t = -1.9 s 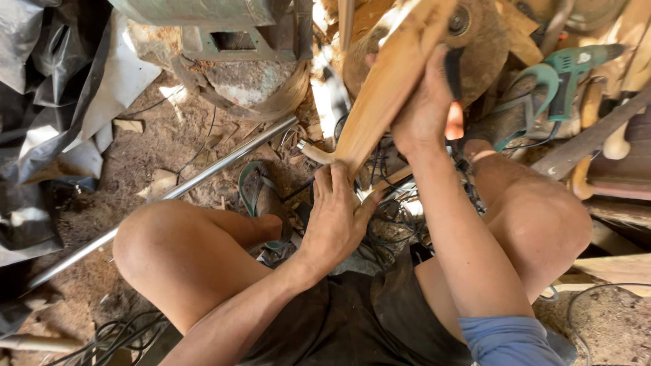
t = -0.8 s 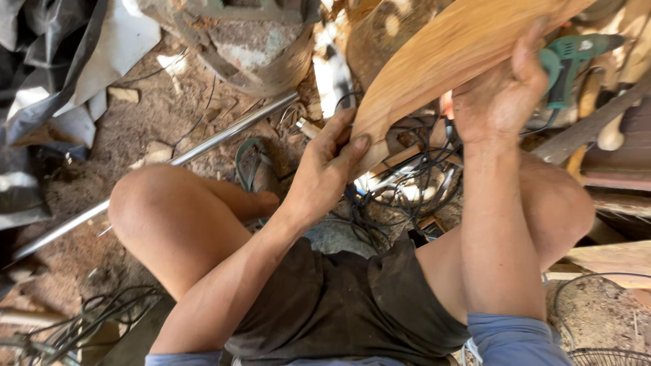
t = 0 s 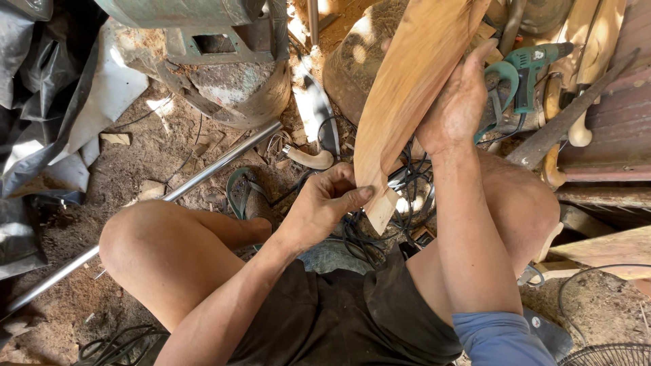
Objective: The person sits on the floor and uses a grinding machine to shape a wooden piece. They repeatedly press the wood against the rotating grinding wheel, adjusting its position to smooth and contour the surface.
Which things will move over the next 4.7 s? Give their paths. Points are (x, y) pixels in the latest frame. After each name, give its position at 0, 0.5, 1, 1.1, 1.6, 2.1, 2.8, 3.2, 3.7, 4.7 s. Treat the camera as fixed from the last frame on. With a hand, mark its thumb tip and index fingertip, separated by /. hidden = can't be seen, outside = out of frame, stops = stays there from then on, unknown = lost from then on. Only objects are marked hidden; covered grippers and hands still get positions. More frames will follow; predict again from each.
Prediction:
curved wooden knife sheath: (422, 61) (428, 80) (406, 97) (410, 97) (433, 72) (413, 98) (441, 105) (387, 129) (361, 128) (327, 124)
left hand: (368, 192)/(370, 187) (405, 202)/(412, 191) (420, 148)/(436, 143) (419, 141)/(439, 141) (395, 195)/(362, 141) (342, 192)/(318, 143) (326, 196)/(323, 172) (335, 201)/(299, 149) (336, 215)/(323, 172) (260, 151)/(249, 140)
right hand: (498, 42)/(420, 19) (486, 43)/(422, 35) (459, 54)/(427, 57) (460, 72)/(437, 66) (452, 96)/(419, 53) (473, 79)/(425, 43) (507, 79)/(440, 58) (498, 63)/(476, 60) (411, 66)/(402, 32) (431, 79)/(429, 60)

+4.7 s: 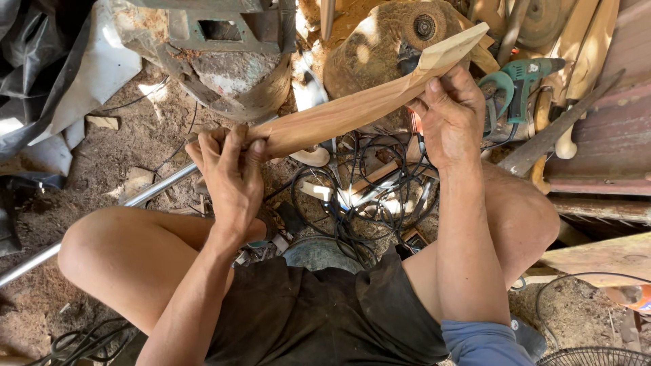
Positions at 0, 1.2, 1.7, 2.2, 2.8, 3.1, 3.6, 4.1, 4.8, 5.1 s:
curved wooden knife sheath: (331, 119) (324, 123) (319, 118) (334, 111) (328, 100) (328, 96) (326, 99) stops
left hand: (261, 143)/(251, 131) (312, 166)/(296, 104) (314, 160)/(290, 103) (322, 156)/(314, 108) (322, 150)/(312, 103) (317, 150)/(312, 105) (317, 150)/(311, 102) (318, 148)/(310, 97) (316, 149)/(311, 100) (314, 151)/(312, 107)
right hand: (434, 80)/(433, 63) (388, 74)/(385, 68) (385, 72)/(380, 63) (384, 58)/(378, 28) (363, 44)/(354, 18) (361, 44)/(354, 17) (360, 41)/(354, 14) (361, 39)/(355, 11) (359, 45)/(355, 17) (359, 49)/(356, 23)

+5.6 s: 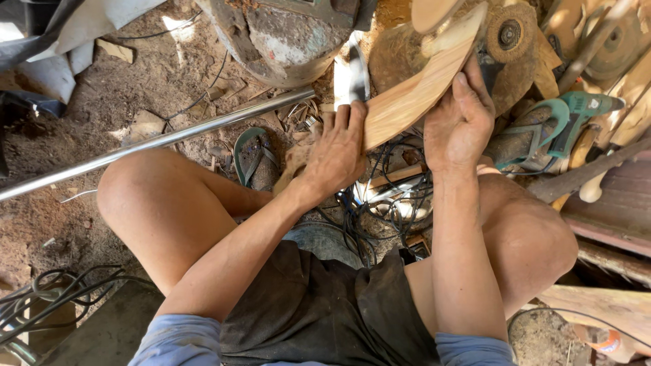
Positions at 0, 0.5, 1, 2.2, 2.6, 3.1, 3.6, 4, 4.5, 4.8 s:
curved wooden knife sheath: (387, 114) (393, 103) (392, 108) (397, 104) (398, 107) (388, 137) (419, 142) (331, 70) (352, 45) (335, 42)
left hand: (352, 147)/(361, 105) (363, 150)/(372, 103) (367, 151)/(371, 102) (377, 152)/(377, 105) (374, 160)/(376, 112) (339, 158)/(357, 117) (354, 143)/(388, 128) (391, 179)/(396, 163) (345, 104)/(293, 31) (295, 57)/(273, 8)
right hand: (462, 79)/(464, 43) (463, 52)/(466, 11) (453, 50)/(450, 17) (459, 33)/(448, 8) (455, 47)/(447, 19) (472, 102)/(470, 79) (530, 135)/(535, 128) (531, 121)/(534, 102) (466, 135)/(463, 113) (377, 171)/(364, 150)

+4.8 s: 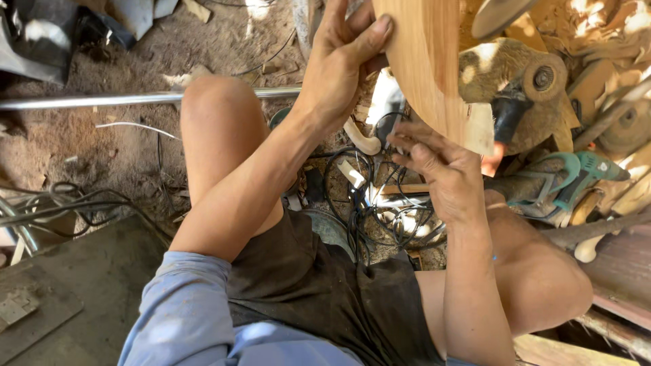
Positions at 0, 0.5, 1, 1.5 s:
curved wooden knife sheath: (419, 20) (396, 23) (363, 32) (375, 34)
left hand: (384, 23)/outside (356, 8)/(373, 20) (392, 84)/(385, 64) (394, 90)/(391, 63)
right hand: (419, 148)/(410, 130) (422, 137)/(412, 118) (510, 142)/(524, 93) (448, 143)/(434, 144)

